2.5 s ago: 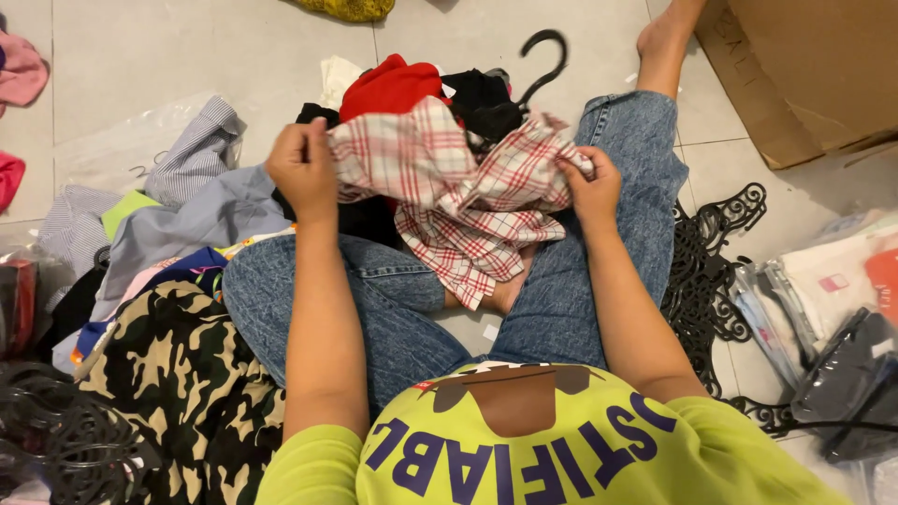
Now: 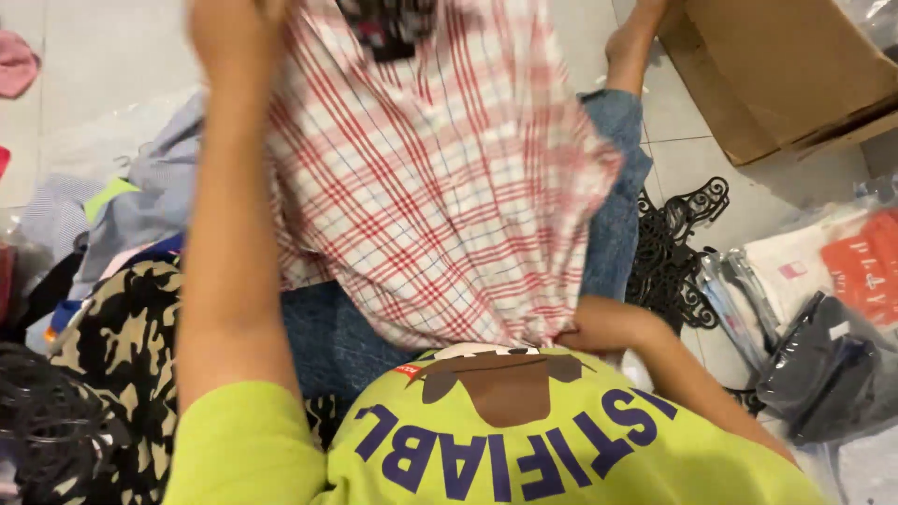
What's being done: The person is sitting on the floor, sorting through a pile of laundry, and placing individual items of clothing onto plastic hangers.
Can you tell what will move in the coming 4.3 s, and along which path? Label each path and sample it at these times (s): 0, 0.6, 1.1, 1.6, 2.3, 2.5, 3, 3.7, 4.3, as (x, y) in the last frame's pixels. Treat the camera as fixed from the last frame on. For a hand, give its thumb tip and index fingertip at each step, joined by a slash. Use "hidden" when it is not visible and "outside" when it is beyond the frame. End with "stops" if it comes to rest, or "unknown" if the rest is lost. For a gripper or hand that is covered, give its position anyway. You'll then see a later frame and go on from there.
red and white plaid shirt: (442, 168) (396, 223) (390, 226) (392, 223) (405, 224) (404, 224) (402, 225) (401, 219) (399, 218)
black ornate plastic hanger: (386, 14) (371, 98) (370, 101) (377, 101) (384, 102) (384, 100) (385, 105) (389, 105) (383, 97)
left hand: outside (390, 184)/(382, 156) (393, 148)/(361, 127) (395, 157)/(376, 153) (385, 155)/(377, 147) (383, 150)/(379, 146) (383, 151)/(376, 155) (389, 148)/(383, 153) (392, 165)/(382, 164)
right hand: (564, 342)/(565, 340) (409, 160)/(405, 140) (409, 164)/(406, 148) (411, 168)/(411, 146) (416, 178)/(416, 149) (418, 170)/(416, 149) (414, 160)/(415, 153) (415, 157)/(414, 157) (396, 157)/(397, 156)

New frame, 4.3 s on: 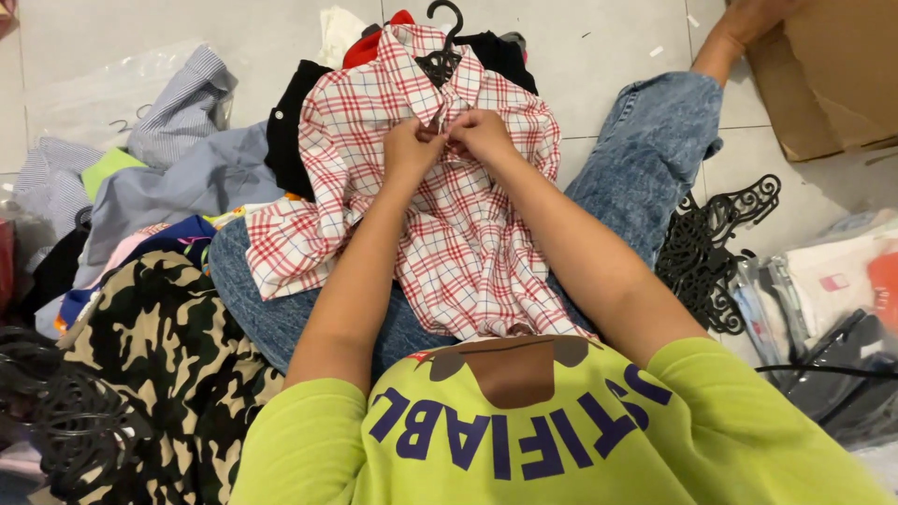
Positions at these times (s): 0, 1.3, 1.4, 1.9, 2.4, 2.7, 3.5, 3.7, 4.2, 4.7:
left hand: (444, 140)/(433, 137) (421, 124)/(419, 123) (423, 124)/(421, 124) (433, 126)/(424, 122) (431, 124)/(430, 115) (442, 130)/(434, 121) (454, 135)/(457, 125) (454, 135)/(454, 120) (457, 131)/(453, 116) (450, 131)/(447, 120)
right hand: (450, 131)/(450, 129) (448, 125)/(451, 120) (448, 124)/(451, 123) (443, 128)/(449, 127) (448, 130)/(450, 126) (451, 126)/(451, 121) (457, 121)/(457, 117) (456, 124)/(458, 119) (458, 122)/(463, 116) (452, 119)/(456, 116)

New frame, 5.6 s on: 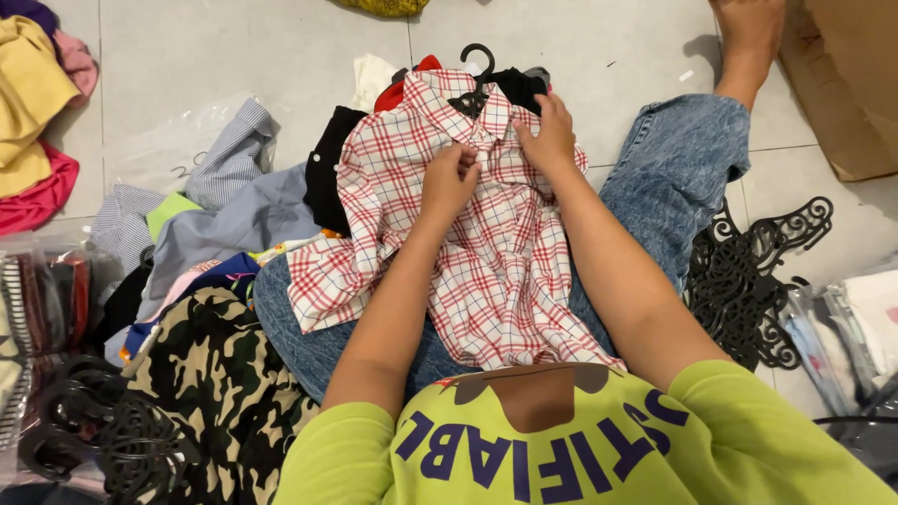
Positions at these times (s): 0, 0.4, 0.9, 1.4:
red and white plaid shirt: (474, 224) (478, 225) (481, 227) (475, 250)
black ornate plastic hanger: (471, 101) (477, 101) (493, 107) (483, 136)
left hand: (480, 168)/(475, 157) (483, 172)/(478, 159) (413, 118)/(389, 100) (436, 179)/(436, 156)
right hand: (516, 124)/(537, 96) (508, 134)/(532, 114) (538, 119)/(545, 114) (530, 151)/(534, 144)

